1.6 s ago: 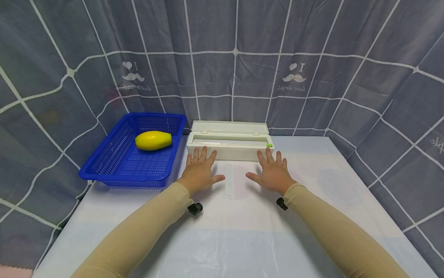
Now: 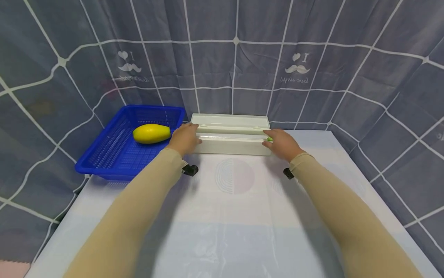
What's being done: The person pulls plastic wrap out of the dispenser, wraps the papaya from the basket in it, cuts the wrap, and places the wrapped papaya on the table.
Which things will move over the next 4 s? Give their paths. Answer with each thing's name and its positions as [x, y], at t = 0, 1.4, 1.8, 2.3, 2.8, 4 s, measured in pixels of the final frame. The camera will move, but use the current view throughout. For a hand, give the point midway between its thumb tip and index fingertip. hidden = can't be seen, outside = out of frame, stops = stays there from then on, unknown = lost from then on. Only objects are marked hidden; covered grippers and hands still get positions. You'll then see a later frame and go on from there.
left hand: [197, 133] [194, 134] [192, 132] [192, 131] [191, 131] [188, 123]
right hand: [262, 137] [261, 137] [260, 135] [259, 134] [258, 133] [266, 126]

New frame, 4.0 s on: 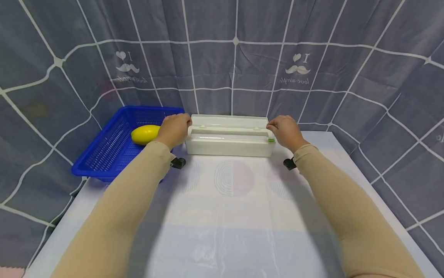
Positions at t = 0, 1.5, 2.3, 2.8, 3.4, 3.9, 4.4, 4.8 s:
clear plastic wrap sheet: [230, 130] [231, 121] [232, 114] [232, 111] [233, 114] [233, 128] [232, 155] [231, 172]
left hand: [187, 124] [182, 107] [178, 96] [174, 91] [167, 95] [167, 115] [172, 155] [179, 185]
right hand: [266, 127] [277, 112] [286, 102] [292, 98] [297, 105] [299, 130] [292, 170] [282, 200]

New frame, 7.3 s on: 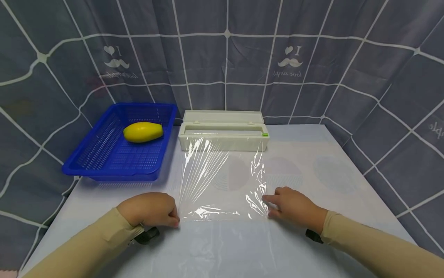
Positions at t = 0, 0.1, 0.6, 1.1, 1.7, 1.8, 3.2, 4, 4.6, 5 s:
left hand: [173, 228] [174, 228] [172, 228] [181, 198] [161, 136] [155, 126] [131, 120] [137, 129] [139, 133] [140, 134]

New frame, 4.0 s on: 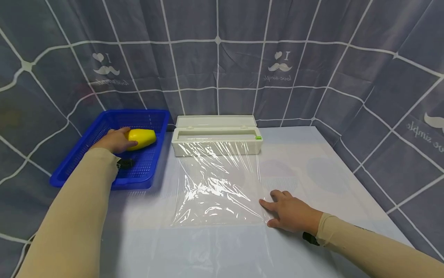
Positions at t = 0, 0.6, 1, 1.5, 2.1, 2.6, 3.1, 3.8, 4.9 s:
yellow papaya: [139, 139] [139, 140] [139, 140] [139, 138] [140, 116] [171, 123] [199, 150] [220, 173] [224, 177]
left hand: [129, 135] [131, 140] [132, 141] [132, 138] [131, 117] [161, 124] [192, 151] [213, 173] [217, 177]

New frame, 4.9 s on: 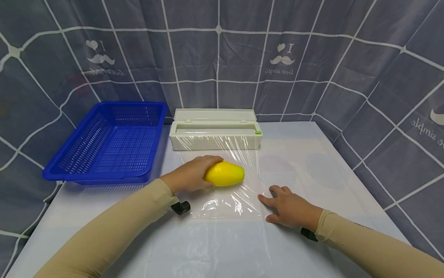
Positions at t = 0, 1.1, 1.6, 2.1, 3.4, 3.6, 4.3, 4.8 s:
left hand: [216, 173] [215, 173] [214, 172] [213, 174] [210, 173] [209, 173] [175, 214] [171, 221]

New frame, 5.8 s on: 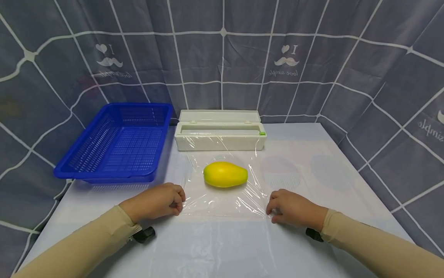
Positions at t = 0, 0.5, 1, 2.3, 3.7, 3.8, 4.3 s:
clear plastic wrap sheet: [225, 188] [225, 188] [225, 188] [224, 186] [225, 179] [225, 178] [225, 171]
left hand: [176, 215] [175, 211] [174, 208] [174, 207] [180, 198] [179, 195] [180, 181]
right hand: [268, 221] [268, 216] [266, 216] [265, 217] [272, 201] [272, 198] [271, 184]

